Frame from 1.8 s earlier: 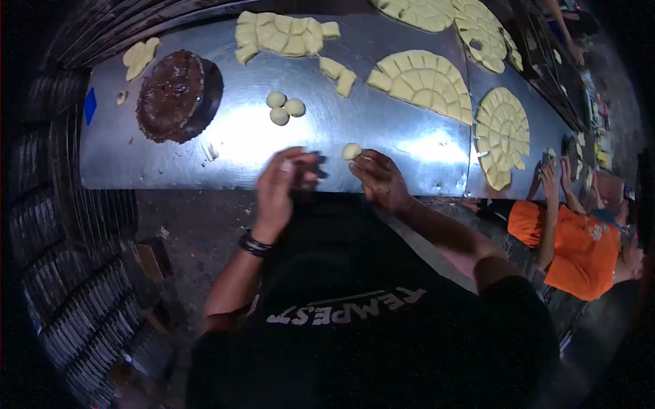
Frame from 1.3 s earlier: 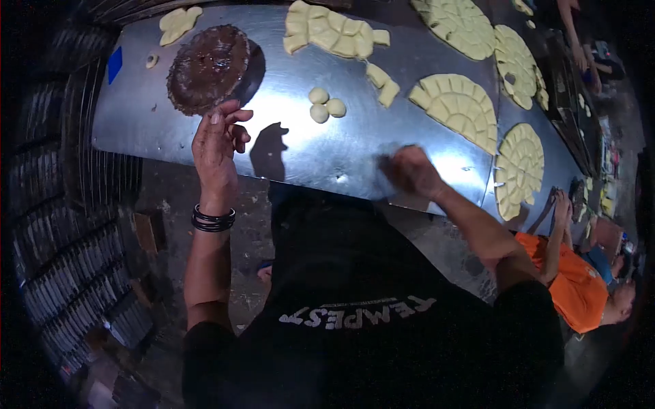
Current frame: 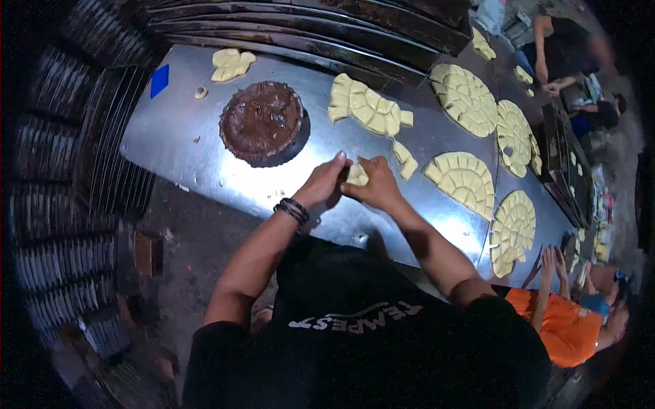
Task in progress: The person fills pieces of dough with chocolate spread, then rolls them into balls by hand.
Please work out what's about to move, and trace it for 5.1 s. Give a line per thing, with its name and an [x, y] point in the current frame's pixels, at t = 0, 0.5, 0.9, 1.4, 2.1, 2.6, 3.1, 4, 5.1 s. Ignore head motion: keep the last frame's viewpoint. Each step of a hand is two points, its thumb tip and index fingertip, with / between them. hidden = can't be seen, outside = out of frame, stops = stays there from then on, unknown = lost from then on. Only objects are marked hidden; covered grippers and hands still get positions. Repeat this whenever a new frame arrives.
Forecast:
cluster of dough balls: [356, 175] [278, 42] outside hidden hidden hidden hidden hidden hidden
yellow dough piece: [408, 168] [408, 168] [408, 168] [408, 168] [408, 168] [385, 208] [273, 210] [238, 137] [282, 90]
left hand: [340, 155]/[351, 168] [182, 121]/[204, 120] [147, 127]/[161, 124] [128, 147]/[140, 143] [177, 135]/[200, 128] [256, 188]/[272, 184] [253, 186]/[246, 174] [193, 135]/[218, 131] [176, 166]/[191, 158]
right hand: [347, 187]/[361, 163] [264, 39]/[276, 21] outside outside [425, 158]/[428, 158] [385, 208]/[390, 204] [275, 210]/[266, 186] [238, 135]/[239, 128] [287, 93]/[278, 86]

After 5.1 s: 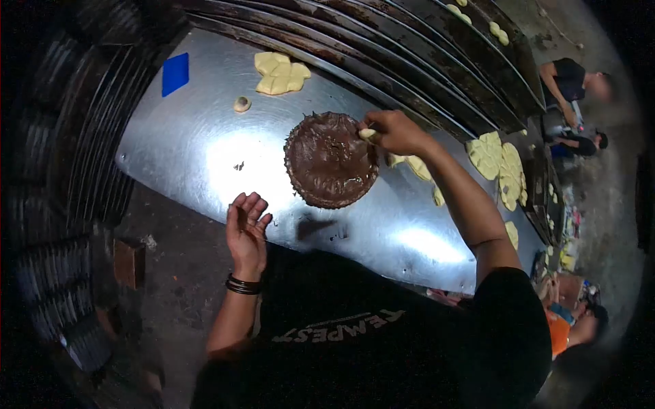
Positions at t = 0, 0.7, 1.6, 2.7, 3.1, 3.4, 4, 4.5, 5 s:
yellow dough piece: [367, 134] [352, 152] [407, 245] [423, 237] [426, 235] [454, 221] [441, 219] stops
yellow dough piece: [264, 62] [264, 62] [264, 62] [264, 62] [265, 63] [245, 81] [399, 263] [380, 167] [389, 179]
left hand: [230, 206]/[247, 194] [307, 130]/[332, 134] [414, 254]/[413, 244] [277, 150]/[274, 147] [272, 84]/[259, 80] [250, 84]/[240, 80] [394, 242]/[385, 244] [301, 220]/[297, 198] [268, 206]/[273, 187]
right hand: [375, 140]/[365, 129] [379, 154]/[358, 131] [419, 246]/[416, 242] [418, 225]/[419, 222] [428, 230]/[432, 227] [448, 223]/[457, 215] [397, 265]/[388, 239] [379, 182]/[370, 160] [396, 177]/[384, 161]

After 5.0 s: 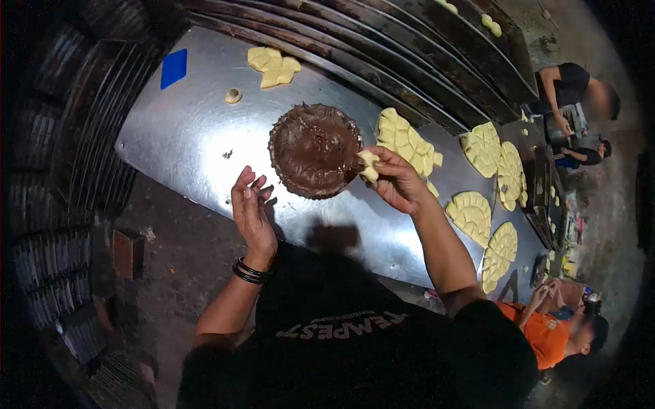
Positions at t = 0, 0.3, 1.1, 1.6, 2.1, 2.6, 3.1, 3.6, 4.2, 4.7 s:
yellow dough piece: [367, 166] [381, 198] [345, 220] [401, 244] [416, 230] [430, 218] [441, 206] stops
yellow dough piece: [271, 78] [271, 78] [271, 78] [271, 78] [271, 78] [267, 78] [357, 169] [395, 260] [341, 143] [409, 227]
left hand: [245, 189]/[253, 172] [337, 194]/[357, 186] [342, 239]/[347, 223] [326, 194]/[328, 181] [238, 101]/[233, 105] [265, 79]/[258, 75] [335, 155]/[331, 145] [391, 231]/[378, 224] [256, 206]/[257, 196] [358, 228]/[369, 212]
right hand: [375, 164]/[364, 148] [404, 202]/[379, 177] [357, 226]/[353, 216] [394, 245]/[398, 244] [394, 222]/[396, 216] [399, 235]/[403, 233] [444, 205]/[440, 202] [395, 257]/[376, 230] [351, 153]/[344, 142] [421, 217]/[397, 197]

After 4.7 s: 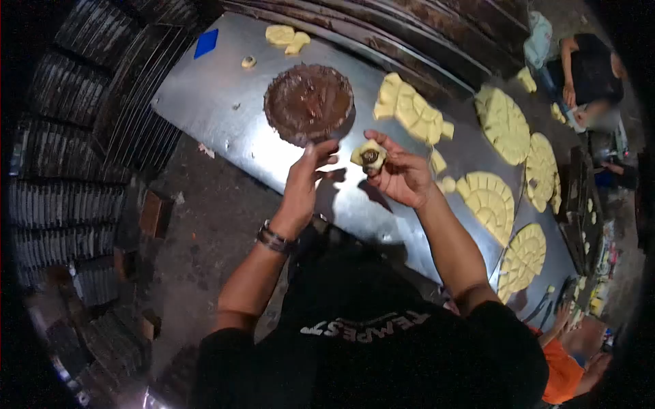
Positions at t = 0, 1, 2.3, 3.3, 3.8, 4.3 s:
yellow dough piece: [368, 156] [354, 181] hidden hidden [430, 177] [430, 177]
yellow dough piece: [437, 162] [437, 162] [437, 162] [417, 185] [345, 210] [315, 122]
left hand: [307, 147]/[333, 144] [333, 191]/[346, 180] [324, 174]/[336, 175] [400, 190]/[392, 178] [311, 171]/[314, 159] [254, 142]/[266, 134]
right hand: [389, 153]/[367, 133] [351, 199]/[356, 180] [395, 207]/[400, 198] [420, 194]/[422, 177] [345, 210]/[329, 185] [318, 123]/[312, 118]

